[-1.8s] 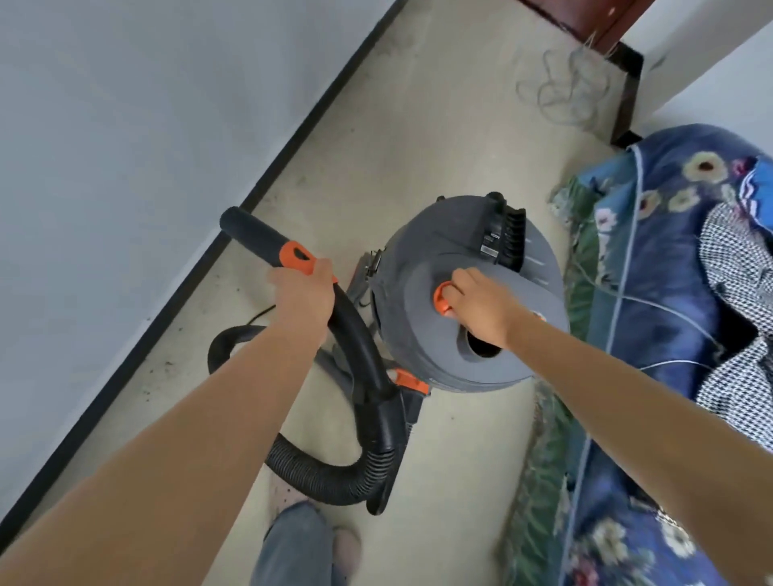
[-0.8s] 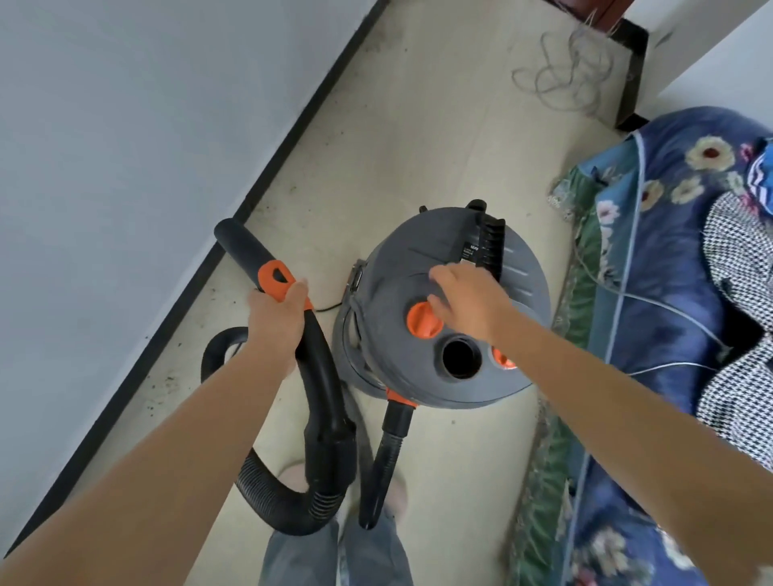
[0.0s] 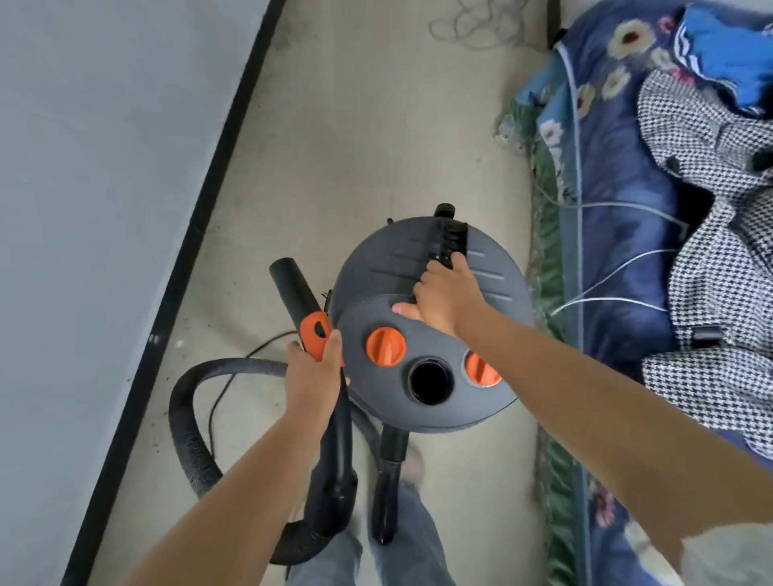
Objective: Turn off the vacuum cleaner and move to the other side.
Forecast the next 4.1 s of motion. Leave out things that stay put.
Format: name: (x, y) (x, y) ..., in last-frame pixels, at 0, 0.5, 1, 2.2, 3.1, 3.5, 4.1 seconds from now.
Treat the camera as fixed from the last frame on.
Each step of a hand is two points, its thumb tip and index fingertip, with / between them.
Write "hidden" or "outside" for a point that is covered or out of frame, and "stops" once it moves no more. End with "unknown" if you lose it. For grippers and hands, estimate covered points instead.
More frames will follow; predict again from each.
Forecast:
grey canister vacuum cleaner: (432, 324) (468, 457) outside outside outside stops
black and orange vacuum hose wand: (326, 360) (355, 455) outside outside outside outside outside
left hand: (332, 325)/(322, 341) (372, 427)/(365, 432) (398, 563)/(385, 554) outside outside outside outside
right hand: (393, 298)/(429, 299) (444, 417)/(477, 454) outside outside outside outside outside

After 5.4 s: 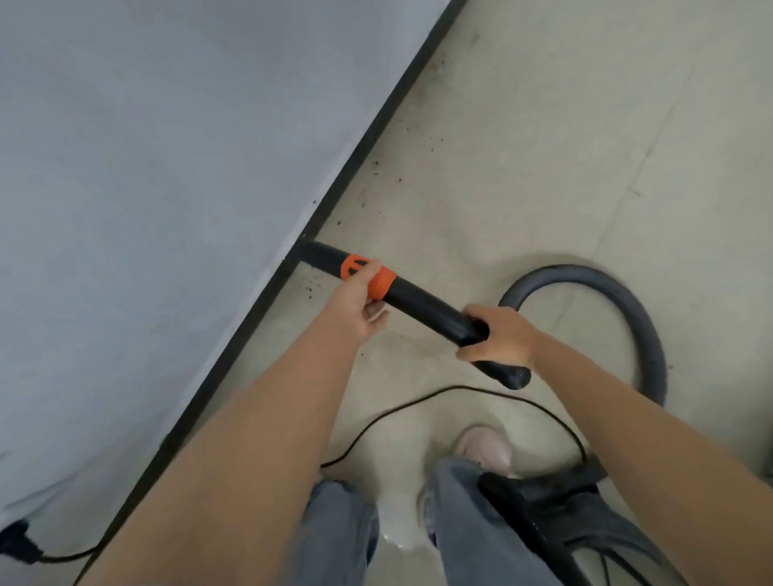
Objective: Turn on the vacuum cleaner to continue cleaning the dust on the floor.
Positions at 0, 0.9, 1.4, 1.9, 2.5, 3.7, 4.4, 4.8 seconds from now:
black and orange vacuum hose wand: (389, 289) (373, 269) (411, 265) (404, 288) (352, 282) (337, 276) (334, 299) (321, 290)
left hand: (388, 261)/(385, 274) (345, 264)/(354, 276) (333, 306)/(323, 298) (324, 327)/(307, 309) (301, 340)/(280, 325) (291, 340)/(270, 325) (288, 347)/(268, 331) (281, 352)/(260, 337)
right hand: (453, 351)/(460, 331) (381, 285)/(398, 279) (439, 273)/(432, 267) (431, 296)/(426, 290) (355, 293)/(373, 283) (344, 287)/(360, 281) (341, 310)/(355, 300) (326, 303)/(343, 285)

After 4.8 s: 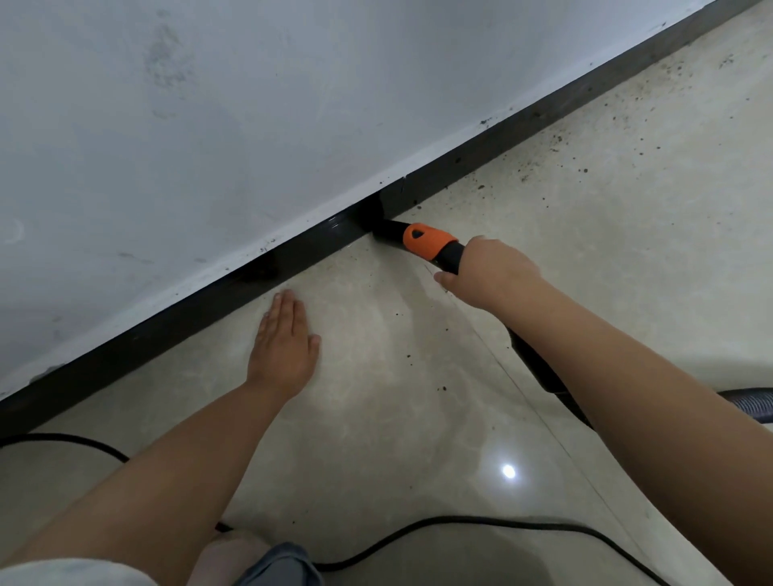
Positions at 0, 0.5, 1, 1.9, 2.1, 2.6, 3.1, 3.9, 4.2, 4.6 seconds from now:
black and orange vacuum hose wand: (436, 246) (364, 292) (302, 328) (313, 326) (397, 276) (420, 285) (463, 275) (500, 371) (532, 406) (518, 354)
left hand: (313, 327)/(292, 289) (266, 340)/(245, 304) (214, 370)/(198, 329) (234, 366)/(209, 334) (253, 358)/(231, 323) (316, 337)/(297, 299) (327, 330)/(309, 290) (367, 356)/(359, 310) (381, 358)/(375, 313) (379, 344)/(367, 305)
right hand: (437, 269)/(473, 257) (370, 315)/(400, 296) (310, 353)/(338, 326) (322, 346)/(343, 330) (397, 301)/(428, 286) (426, 309)/(455, 299) (468, 299)/(509, 296) (514, 394)/(565, 393) (548, 430)/(603, 433) (530, 375)/(553, 363)

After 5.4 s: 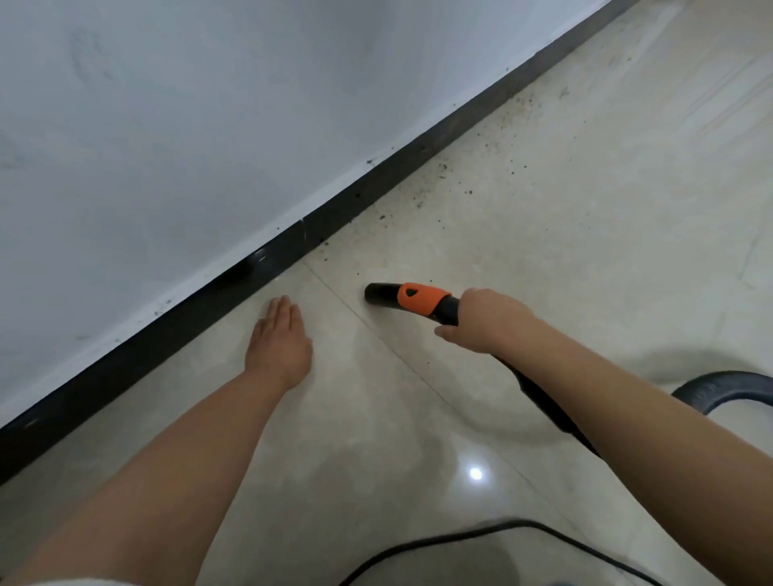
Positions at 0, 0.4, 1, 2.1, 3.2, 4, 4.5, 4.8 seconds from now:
black and orange vacuum hose wand: (429, 302) (401, 304) (427, 280) (400, 245) (431, 217) (391, 271) (443, 233) (438, 252)
left hand: (305, 330)/(288, 297) (321, 333)/(306, 299) (329, 343)/(309, 303) (299, 340)/(279, 303) (319, 332)/(302, 294) (299, 335)/(281, 297) (315, 332)/(298, 294) (318, 336)/(302, 299)
right hand: (434, 324)/(461, 318) (410, 326)/(432, 307) (437, 298)/(453, 293) (404, 258)/(426, 251) (432, 229)/(452, 225) (397, 287)/(417, 276) (445, 246)/(465, 244) (441, 266)/(461, 260)

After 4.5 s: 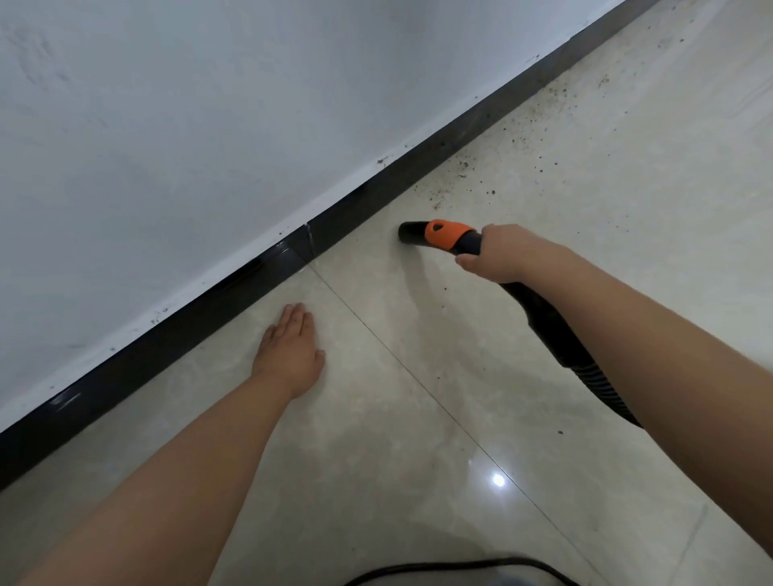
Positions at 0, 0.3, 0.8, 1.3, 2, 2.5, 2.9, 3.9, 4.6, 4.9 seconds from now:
black and orange vacuum hose wand: (455, 238) (449, 259) (473, 262) (448, 240) (458, 273) (535, 347) (500, 299) (586, 401) (617, 395) (555, 282)
left hand: (319, 342)/(303, 302) (322, 346)/(307, 307) (336, 347)/(319, 311) (324, 350)/(304, 313) (308, 338)/(301, 311) (387, 324)/(380, 294) (371, 331)/(366, 292) (379, 352)/(381, 347) (465, 348)/(452, 334) (442, 324)/(430, 306)
right hand: (457, 253)/(480, 250) (452, 275)/(476, 268) (475, 280)/(497, 276) (448, 256)/(470, 256) (459, 291)/(482, 287) (543, 372)/(572, 365) (501, 318)/(527, 315) (592, 426)/(631, 436) (626, 419)/(658, 428) (556, 295)/(576, 304)

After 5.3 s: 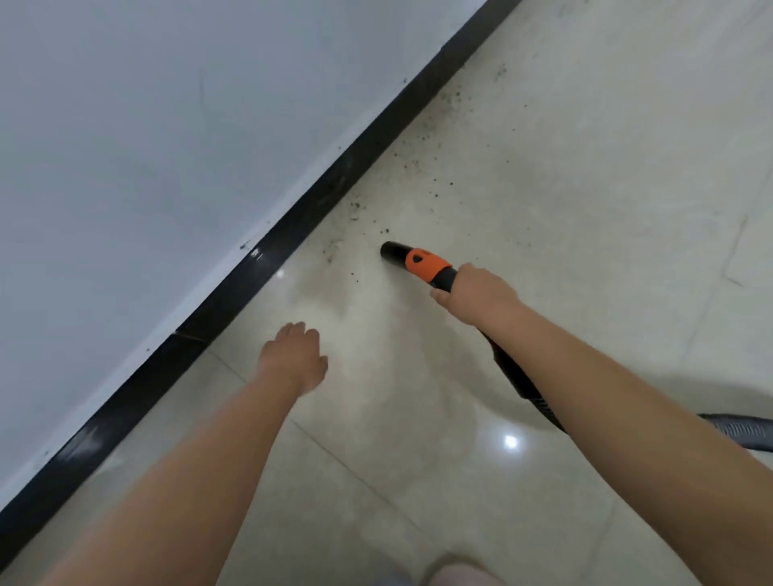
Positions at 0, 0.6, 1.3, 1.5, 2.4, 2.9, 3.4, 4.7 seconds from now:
black and orange vacuum hose wand: (432, 269) (434, 269) (400, 274) (394, 291) (355, 246) (350, 235) (381, 207) (388, 226)
left hand: (325, 349)/(313, 324) (351, 275)/(333, 262) (304, 333)/(294, 296) (293, 341)/(292, 300) (305, 336)/(290, 299) (316, 337)/(294, 301) (284, 325)/(270, 295) (300, 319)/(304, 299)
right hand: (432, 289)/(457, 282) (464, 301)/(462, 279) (419, 298)/(442, 292) (410, 318)/(435, 312) (363, 259)/(391, 256) (356, 252)/(385, 245) (389, 226)/(413, 224) (399, 245)/(422, 240)

